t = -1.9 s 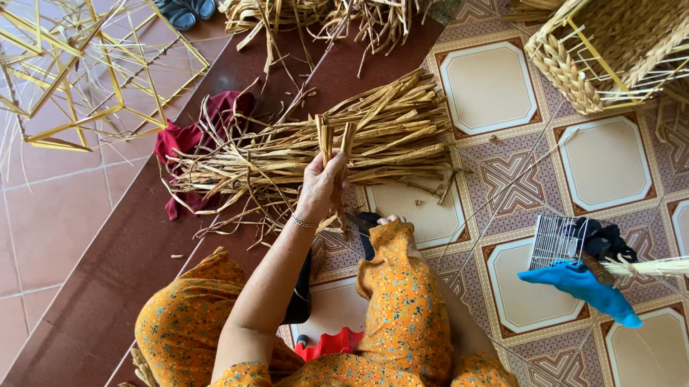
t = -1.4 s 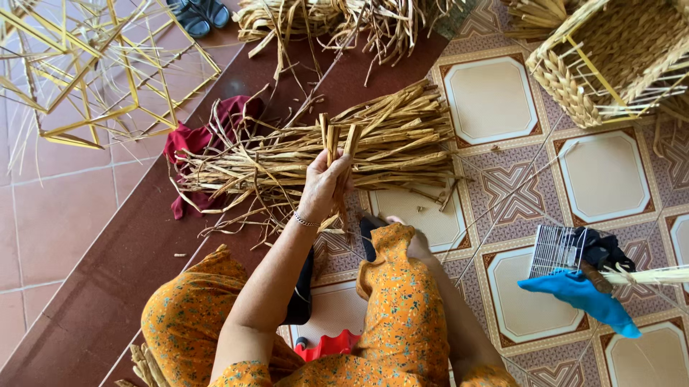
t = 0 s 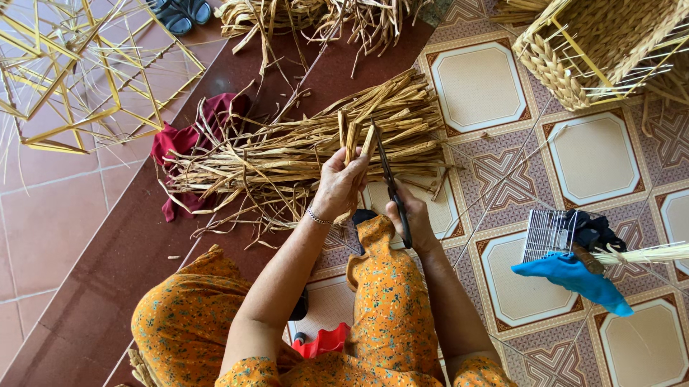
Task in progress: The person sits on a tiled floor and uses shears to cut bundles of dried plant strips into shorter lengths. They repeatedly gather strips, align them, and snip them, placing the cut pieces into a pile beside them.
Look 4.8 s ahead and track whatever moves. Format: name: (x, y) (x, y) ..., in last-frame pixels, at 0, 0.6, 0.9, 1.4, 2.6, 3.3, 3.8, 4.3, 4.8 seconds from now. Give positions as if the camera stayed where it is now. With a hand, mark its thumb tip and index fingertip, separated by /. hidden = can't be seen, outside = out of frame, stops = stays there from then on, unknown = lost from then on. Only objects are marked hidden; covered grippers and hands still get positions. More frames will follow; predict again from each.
black metal shears: (390, 183) (392, 183) (390, 186) (388, 186) (429, 191) (436, 167) (409, 174) (400, 188) (395, 188)
small bunch of dried plant strips: (351, 161) (349, 160) (350, 160) (360, 165) (339, 166) (375, 194) (376, 166) (362, 166) (359, 167)
left hand: (363, 157)/(365, 154) (350, 146)/(356, 138) (352, 151)/(359, 157) (362, 155)/(368, 162) (349, 170)/(349, 166) (380, 203)/(382, 198) (384, 164)/(388, 160) (373, 160)/(375, 155) (371, 161)/(374, 162)
right hand: (387, 201)/(388, 180) (389, 205)/(391, 178) (385, 207)/(390, 179) (384, 205)/(389, 177) (413, 200)/(417, 193) (413, 173)/(426, 164) (383, 194)/(396, 175) (395, 204)/(394, 185) (392, 206)/(389, 196)

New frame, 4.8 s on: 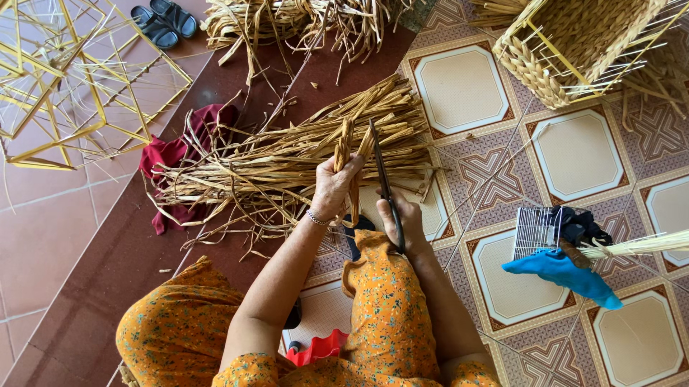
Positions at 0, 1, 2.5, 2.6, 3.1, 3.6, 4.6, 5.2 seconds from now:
black metal shears: (384, 185) (418, 187) (388, 180) (385, 181) (384, 182) (384, 186) (393, 186) (387, 187)
small bunch of dried plant strips: (349, 166) (333, 146) (340, 161) (340, 162) (342, 164) (342, 166) (346, 171) (338, 172)
left hand: (360, 160)/(363, 160) (337, 159)/(337, 153) (349, 153)/(353, 155) (349, 152)/(352, 153) (353, 158)/(356, 155) (355, 159)/(356, 157) (360, 164)/(359, 162) (355, 164)/(350, 157)
right hand: (382, 202)/(380, 193) (408, 195)/(404, 192) (387, 195)/(382, 174) (387, 199)/(381, 176) (382, 200)/(380, 179) (381, 201)/(379, 185) (390, 197)/(381, 189) (383, 202)/(380, 184)

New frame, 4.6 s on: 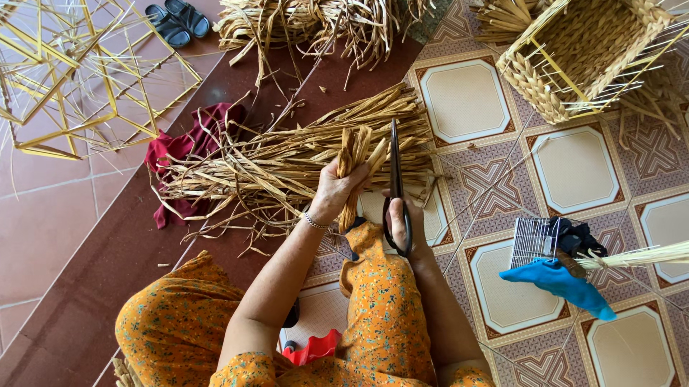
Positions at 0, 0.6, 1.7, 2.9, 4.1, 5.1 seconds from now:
black metal shears: (396, 189) (390, 190) (386, 192) (427, 202) (361, 169) (346, 197)
small bunch of dried plant strips: (351, 172) (343, 173) (344, 176) (352, 181) (303, 173) (289, 181)
left hand: (365, 166)/(364, 165) (360, 165)/(355, 159) (360, 165)/(361, 164) (358, 190)/(358, 186) (319, 164)/(320, 152) (307, 165)/(307, 162)
right hand: (393, 200)/(384, 193) (387, 205)/(383, 187) (383, 206)/(382, 191) (409, 203)/(413, 199) (343, 187)/(348, 164) (342, 222)/(343, 190)

